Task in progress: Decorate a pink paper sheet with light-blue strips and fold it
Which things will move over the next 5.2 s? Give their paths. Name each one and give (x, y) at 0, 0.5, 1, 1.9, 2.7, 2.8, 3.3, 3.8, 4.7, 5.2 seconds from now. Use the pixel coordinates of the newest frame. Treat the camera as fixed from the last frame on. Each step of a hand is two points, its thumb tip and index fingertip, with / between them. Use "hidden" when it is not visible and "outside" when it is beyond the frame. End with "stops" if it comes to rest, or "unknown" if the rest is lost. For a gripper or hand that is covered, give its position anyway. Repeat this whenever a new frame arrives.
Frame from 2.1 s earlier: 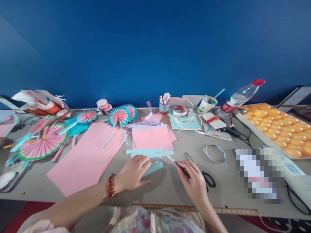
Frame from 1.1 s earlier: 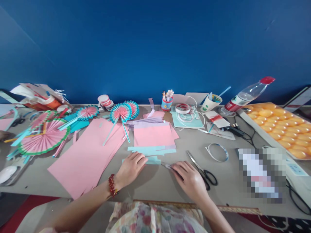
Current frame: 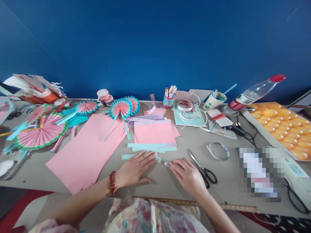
small knife with dark handle: (169, 166) (168, 167) (166, 168) (162, 168) (155, 167) (155, 167) (151, 166) (147, 167) (141, 165) (140, 165)
left hand: (152, 183)/(158, 160) (152, 183)/(158, 160) (153, 184)/(158, 159) (145, 184)/(152, 160) (144, 182)/(151, 159) (142, 178)/(148, 156) (138, 182)/(144, 158) (131, 172)/(137, 152) (126, 178)/(133, 156) (119, 166)/(126, 151)
right hand: (174, 167)/(169, 166) (172, 169)/(167, 168) (170, 170)/(166, 170) (166, 170)/(163, 171) (158, 169)/(156, 172) (159, 169)/(157, 172) (155, 168)/(153, 171) (151, 167)/(150, 172) (145, 167)/(145, 171) (145, 167)/(144, 170)

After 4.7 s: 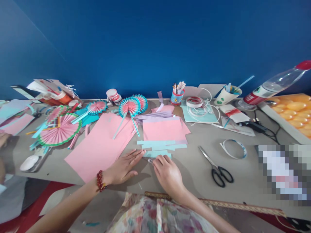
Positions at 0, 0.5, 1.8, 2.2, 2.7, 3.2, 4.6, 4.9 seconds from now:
small knife with dark handle: (151, 162) (150, 162) (146, 161) (146, 161) (156, 175) (183, 169) (197, 169) (192, 165)
light-blue paper strip: (151, 155) (151, 155) (151, 155) (151, 155) (153, 157) (157, 156) (144, 153) (144, 153)
left hand: (137, 174)/(144, 153) (130, 162)/(136, 147) (130, 159)/(135, 143) (130, 159)/(134, 142) (141, 162)/(146, 150) (148, 156)/(149, 156) (153, 162)/(158, 160) (151, 162)/(152, 163)
right hand: (156, 164)/(155, 168) (156, 164)/(155, 167) (149, 163)/(149, 165) (149, 165)/(149, 166) (160, 175)/(160, 178) (189, 170)/(185, 169) (198, 171)/(195, 170) (195, 167)/(193, 166)

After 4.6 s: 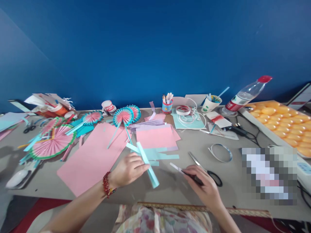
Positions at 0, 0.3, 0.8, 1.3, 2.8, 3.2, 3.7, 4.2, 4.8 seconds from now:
small knife with dark handle: (186, 173) (182, 170) (178, 170) (176, 172) (172, 172) (171, 173) (169, 172) (168, 172) (168, 175)
light-blue paper strip: (147, 164) (144, 169) (154, 170) (154, 167) (148, 165) (148, 165) (148, 165) hidden hidden
left hand: (144, 169)/(150, 167) (144, 170)/(144, 170) (153, 175)/(156, 167) (153, 170)/(154, 167) (158, 193)/(164, 167) (158, 193)/(163, 166) (157, 191)/(162, 164) unknown
right hand: (187, 175)/(184, 174) (184, 172)/(182, 171) (182, 171)/(179, 170) (182, 174)/(179, 174) (178, 174)/(174, 174) (176, 175)/(172, 175) (173, 174)/(169, 175) (172, 174)/(169, 175) (172, 177)/(168, 178)

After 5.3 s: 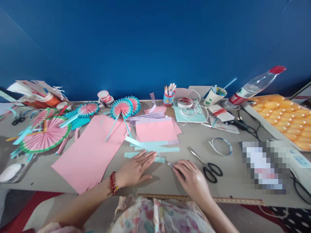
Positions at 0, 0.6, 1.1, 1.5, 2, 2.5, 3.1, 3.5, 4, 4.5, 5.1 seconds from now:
small knife with dark handle: (173, 167) (164, 166) (164, 167) (160, 166) (160, 167) (159, 165) (158, 164) (156, 165) (154, 165) (153, 165) (149, 164)
left hand: (153, 179)/(158, 156) (153, 178)/(158, 156) (149, 176)/(155, 156) (145, 185)/(151, 160) (146, 185)/(152, 160) (149, 186)/(154, 159) (146, 183)/(149, 158) (146, 185)/(149, 158) (137, 176)/(142, 155) (136, 183)/(142, 158) (134, 182)/(140, 156)
right hand: (176, 168)/(174, 169) (168, 168)/(165, 170) (167, 168)/(164, 170) (165, 167)/(162, 169) (164, 168)/(161, 170) (163, 166)/(160, 168) (163, 165)/(160, 167) (160, 165)/(157, 167) (158, 165)/(156, 168) (157, 166)/(155, 169) (153, 166)/(152, 169)

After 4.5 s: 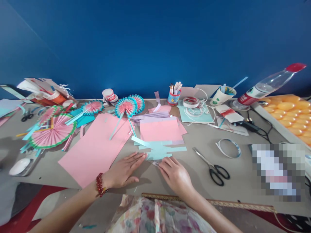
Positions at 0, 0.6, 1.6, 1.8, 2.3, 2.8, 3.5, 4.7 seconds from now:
small knife with dark handle: (156, 164) (153, 163) (149, 163) (149, 164) (149, 164) (148, 163) (147, 164) (185, 159)
left hand: (139, 182)/(146, 157) (138, 181)/(144, 155) (130, 173)/(134, 153) (130, 173)/(134, 153) (137, 157)/(143, 158) (136, 160)/(144, 158) (137, 158)/(145, 158) (147, 154)/(147, 156)
right hand: (161, 166)/(159, 169) (157, 165)/(155, 168) (155, 165)/(154, 169) (154, 165)/(153, 169) (152, 165)/(153, 169) (153, 166)/(153, 169) (152, 168)/(152, 172) (187, 160)/(185, 159)

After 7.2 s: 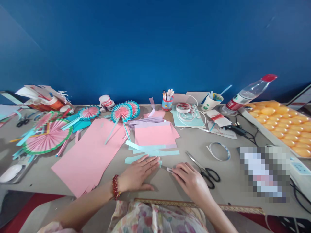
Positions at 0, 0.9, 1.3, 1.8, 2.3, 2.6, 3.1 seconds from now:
small knife with dark handle: (171, 171) (171, 172) (168, 172) (166, 171) (165, 171) (164, 172) (163, 172)
left hand: (155, 191)/(161, 164) (155, 191)/(161, 164) (155, 191)/(161, 164) (155, 191)/(161, 164) (149, 189)/(156, 164) stops
right hand: (177, 172)/(172, 173) (176, 174)/(172, 174) (172, 173)/(168, 174) (170, 173)/(166, 174) (169, 172)/(166, 174) (168, 173)/(165, 174) (166, 173)/(163, 175)

